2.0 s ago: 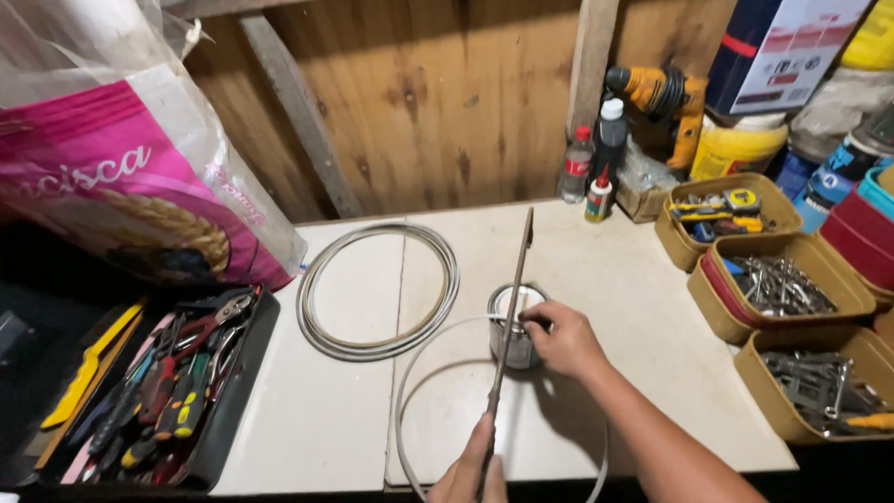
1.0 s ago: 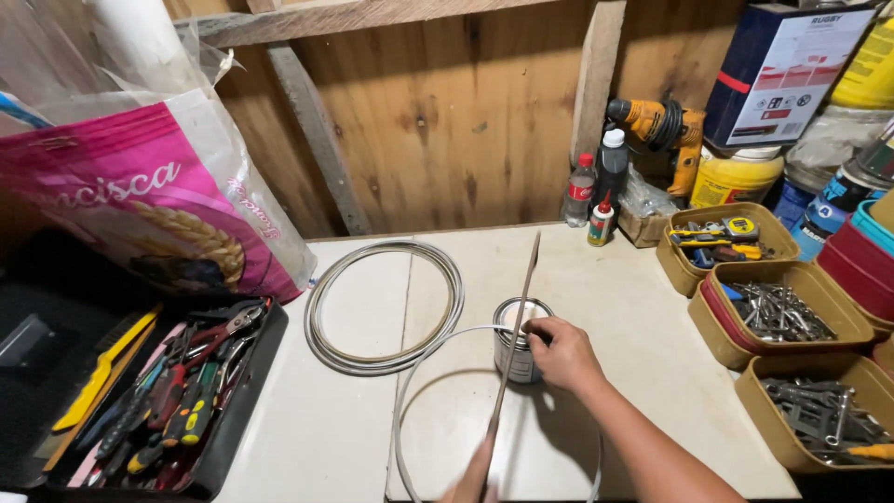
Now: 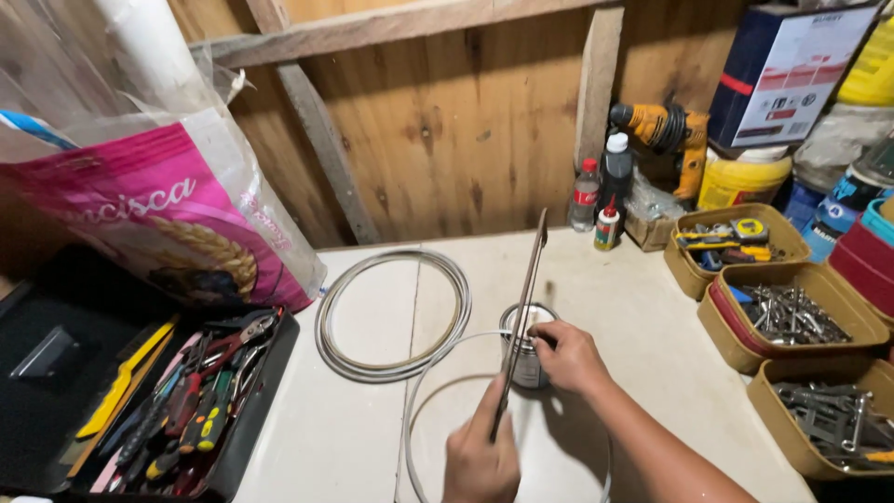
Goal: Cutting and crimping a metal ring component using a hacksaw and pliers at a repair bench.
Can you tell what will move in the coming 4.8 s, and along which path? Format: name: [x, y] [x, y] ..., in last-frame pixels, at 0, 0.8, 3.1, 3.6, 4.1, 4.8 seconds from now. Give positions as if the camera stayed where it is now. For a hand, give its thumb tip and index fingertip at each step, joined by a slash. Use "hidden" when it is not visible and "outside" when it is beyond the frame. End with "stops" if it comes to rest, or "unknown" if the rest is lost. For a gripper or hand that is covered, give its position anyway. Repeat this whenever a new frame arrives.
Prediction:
green-handled hacksaw: [520, 321] [522, 333] hidden hidden [447, 422] [477, 376]
thin metal ring: [508, 437] [511, 432] [579, 422] [585, 433] [607, 439] [596, 419]
left hand: [506, 416]/[499, 378] [503, 436]/[500, 398] unknown
right hand: [536, 339]/[531, 331] [540, 337]/[534, 326] [644, 413]/[638, 394] [662, 429]/[656, 405] [682, 417]/[675, 404] [700, 395]/[692, 380]

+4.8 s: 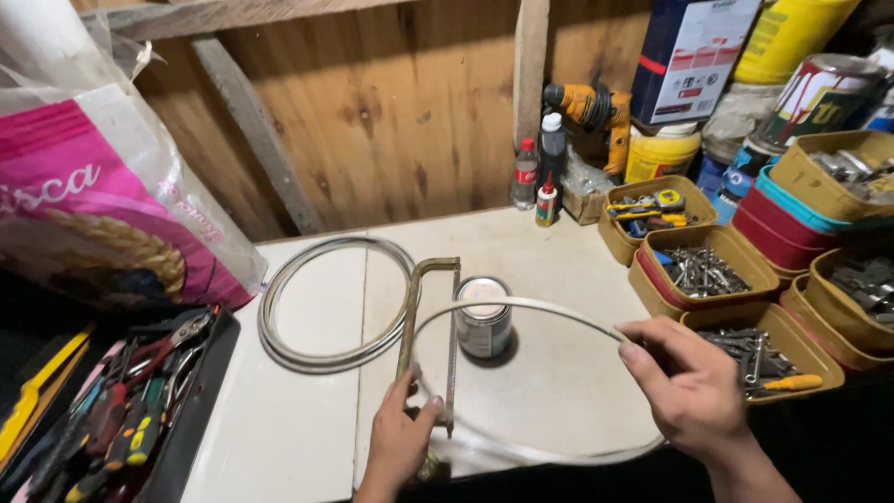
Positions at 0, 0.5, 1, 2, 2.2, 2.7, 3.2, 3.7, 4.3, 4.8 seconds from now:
thin metal ring: [538, 380] [501, 422] [510, 452] [521, 233] [486, 271] [512, 324] [520, 341] [528, 361] [531, 365] [535, 368]
right hand: [627, 347]/[619, 334] [622, 332]/[611, 311] [613, 333]/[583, 324] [624, 433]/[612, 427] [630, 438]/[616, 441] [638, 446]/[621, 443] [646, 453]/[625, 448] [650, 424]/[620, 414] [651, 405]/[618, 393] [650, 404]/[615, 387]

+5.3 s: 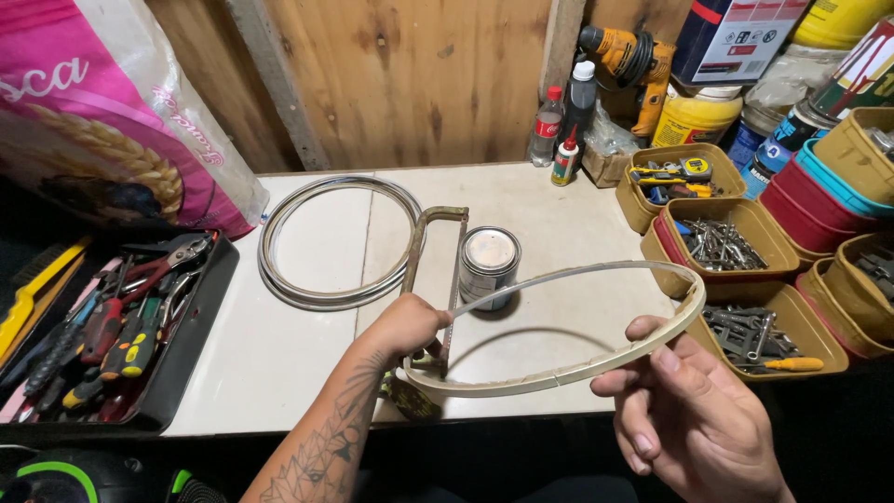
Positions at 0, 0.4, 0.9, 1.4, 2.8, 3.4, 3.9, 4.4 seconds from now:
thin metal ring: [553, 327] [561, 332] [523, 268] [510, 219] [483, 246] [481, 320] [484, 319] [501, 330]
left hand: [452, 316]/[440, 338] [458, 328]/[457, 346] [343, 254]/[342, 228] [238, 373]/[235, 262] [274, 290]/[291, 254] [304, 310]/[299, 278] [309, 314]/[303, 282] [329, 323]/[324, 291]
right hand: [665, 356]/[632, 333] [667, 359]/[631, 339] [656, 395]/[638, 397] [639, 402]/[630, 398] [626, 380]/[594, 353] [668, 351]/[643, 308] [673, 351]/[648, 306] [677, 347]/[651, 307]

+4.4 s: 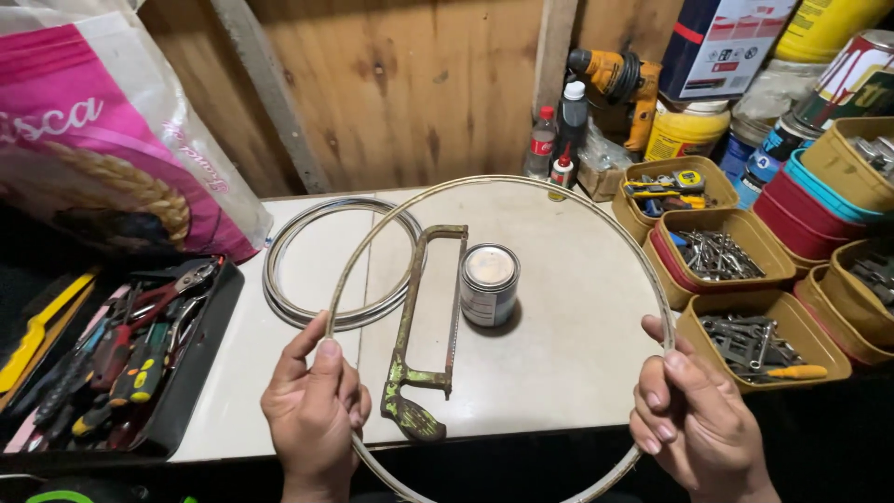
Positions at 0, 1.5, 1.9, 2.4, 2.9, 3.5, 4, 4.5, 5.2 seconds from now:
thin metal ring: [500, 347] [501, 380] [507, 381] [514, 385] [514, 386] [516, 388] [509, 263] [555, 206] [563, 211]
left hand: [332, 345]/[327, 313] [360, 350]/[369, 336] [379, 364]/[394, 351] [397, 381]/[413, 370] [399, 383]/[414, 372] [395, 379]/[409, 366] [322, 343]/[352, 305] [339, 409]/[427, 445] [330, 403]/[410, 447]
right hand: [673, 359]/[646, 320] [644, 349]/[616, 337] [644, 338]/[621, 340] [644, 335]/[627, 345] [645, 335]/[628, 345] [649, 338]/[632, 347] [699, 328]/[673, 317] [766, 353]/[704, 352] [764, 377]/[698, 380]

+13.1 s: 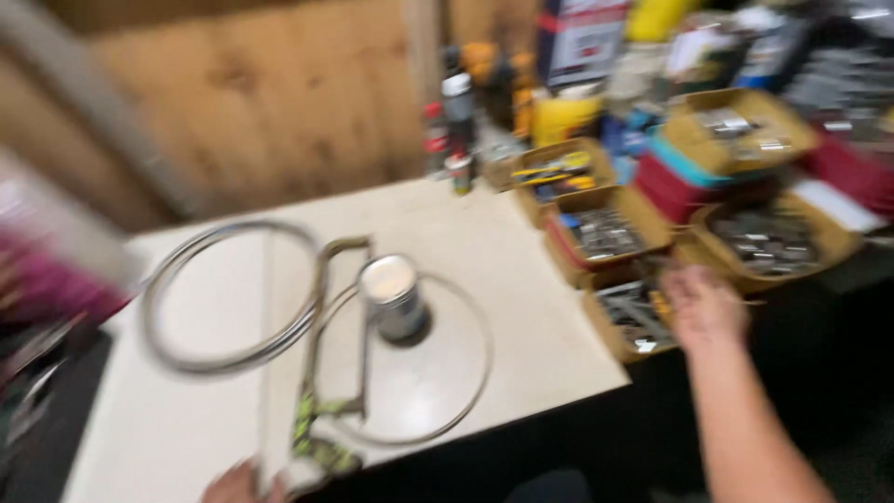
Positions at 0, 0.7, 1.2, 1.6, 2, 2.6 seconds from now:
thin metal ring: [402, 358] [402, 358] [408, 360] [398, 327] [379, 261] [407, 270]
small dark metal wrench: [654, 272] [388, 432] [317, 479] [355, 496] [373, 482] [379, 473]
left hand: [291, 471]/[267, 456] [378, 442]/[386, 422] [300, 502]/[329, 477] [350, 501]/outside [385, 495]/[398, 488] outside/[410, 463]
right hand: [688, 267]/[700, 267] [424, 429]/[424, 427] [475, 374]/[492, 356] [478, 293]/[466, 300] [512, 274]/[492, 285] [529, 283]/[508, 290]

